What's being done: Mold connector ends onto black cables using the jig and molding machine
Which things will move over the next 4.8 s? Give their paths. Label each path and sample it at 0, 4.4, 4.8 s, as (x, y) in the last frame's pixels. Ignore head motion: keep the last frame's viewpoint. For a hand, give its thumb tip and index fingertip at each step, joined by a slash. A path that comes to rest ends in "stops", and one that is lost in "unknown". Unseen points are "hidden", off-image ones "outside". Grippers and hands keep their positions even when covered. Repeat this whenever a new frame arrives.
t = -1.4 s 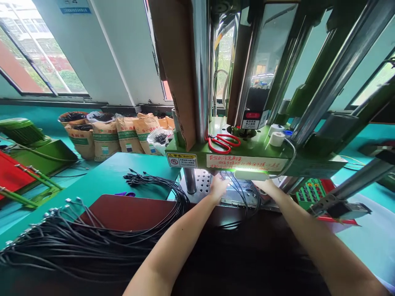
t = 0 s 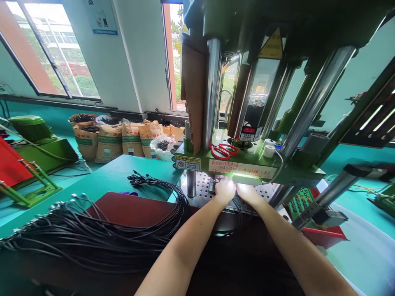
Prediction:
bunch of black cables with metal plugs: (238, 210) (239, 220) (239, 220)
left hand: (232, 183)/(230, 181) (156, 291)/(151, 290) (155, 292)/(149, 290)
right hand: (233, 183)/(233, 180) outside outside

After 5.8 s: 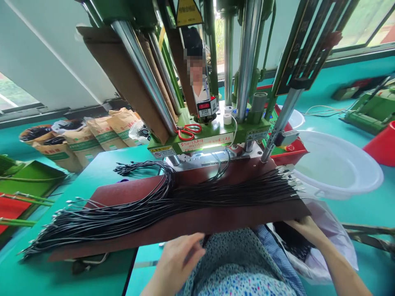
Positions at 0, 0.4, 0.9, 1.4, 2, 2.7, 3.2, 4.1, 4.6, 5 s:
bunch of black cables with metal plugs: hidden hidden (258, 187) (259, 191) (266, 183) (270, 182) (292, 167) (294, 184) (287, 197) (274, 214)
left hand: (201, 248)/(203, 237) (236, 202)/(235, 197) (238, 194)/(237, 194) (236, 192)/(237, 193) (249, 191)/(247, 194) (248, 186)/(250, 185) (293, 179)/(280, 183) (296, 176)/(291, 186) (299, 196)/(292, 208) (280, 196)/(281, 205)
right hand: (282, 214)/(281, 203) (296, 231)/(295, 209) (298, 253)/(285, 222) (281, 249)/(268, 224) (294, 172)/(286, 163) (294, 179)/(282, 178) (300, 165)/(288, 150) (308, 164)/(293, 157) (302, 167)/(284, 155) (261, 183)/(248, 182)

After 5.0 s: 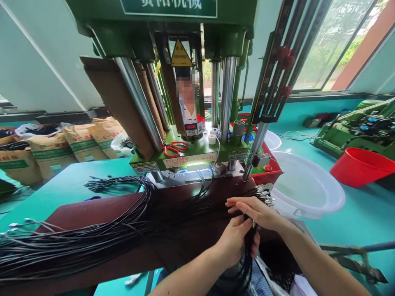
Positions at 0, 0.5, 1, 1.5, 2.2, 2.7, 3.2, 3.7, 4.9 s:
bunch of black cables with metal plugs: (249, 234) (225, 232) (211, 235) (227, 247) (228, 244) (223, 251) (223, 254) (222, 254) (220, 249)
slotted metal jig bar: (215, 170) (215, 170) (221, 184) (233, 194) (234, 199) (238, 198) (235, 199) (230, 198) (228, 200)
left hand: (254, 216)/(256, 225) (228, 201)/(228, 207) (212, 204)/(212, 207) (241, 211)/(237, 215) (233, 204)/(232, 209) (237, 211)/(232, 215) (232, 215)/(231, 219) (231, 215)/(228, 219) (231, 207)/(224, 213)
right hand: (237, 202)/(227, 201) (221, 186)/(214, 187) (227, 189)/(224, 188) (242, 204)/(236, 204) (241, 209)/(235, 202) (245, 209)/(239, 201) (243, 209)/(237, 202) (239, 210)/(235, 203) (239, 215)/(234, 206)

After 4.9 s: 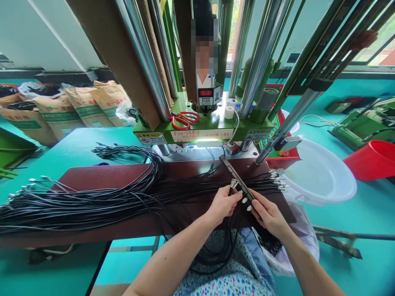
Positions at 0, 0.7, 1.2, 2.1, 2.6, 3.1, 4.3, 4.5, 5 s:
bunch of black cables with metal plugs: (230, 229) (228, 225) (228, 227) (228, 223) (230, 221) (231, 219) (235, 201) (219, 199) (216, 185)
slotted metal jig bar: (239, 182) (246, 183) (242, 185) (240, 184) (239, 186) (240, 185) (235, 174) (216, 171) (215, 170)
left hand: (246, 191)/(236, 196) (232, 181)/(231, 191) (237, 183)/(233, 195) (229, 181)/(224, 188) (228, 182)/(224, 190) (223, 176)/(221, 187) (208, 202)/(212, 204) (193, 181)/(196, 183) (193, 173)/(195, 173)
right hand: (253, 200)/(245, 189) (257, 197)/(250, 187) (256, 200)/(248, 189) (255, 200)/(248, 189) (252, 202)/(246, 190) (254, 202)/(248, 191) (249, 177)/(244, 174) (232, 169)/(228, 170) unknown

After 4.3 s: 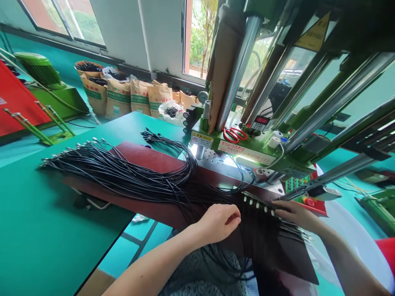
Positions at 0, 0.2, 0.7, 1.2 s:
bunch of black cables with metal plugs: (253, 230) (242, 221) (242, 205) (242, 205)
slotted metal jig bar: (259, 202) (246, 192) stops
bunch of black cables with metal plugs: (241, 177) (241, 177) (241, 177) (243, 165)
left hand: (237, 218)/(239, 222) (229, 193)/(229, 196) (222, 186)/(222, 186) (220, 186)/(221, 187)
right hand: (274, 211)/(269, 206) (258, 196)/(252, 195) unknown

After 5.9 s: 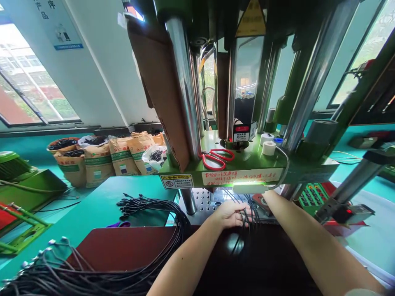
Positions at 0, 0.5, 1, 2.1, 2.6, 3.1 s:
left hand: (247, 206)/(249, 208) (225, 195)/(222, 188) (227, 190)/(224, 189) (234, 191)/(236, 190) (236, 188)/(239, 188) (239, 192)/(235, 186)

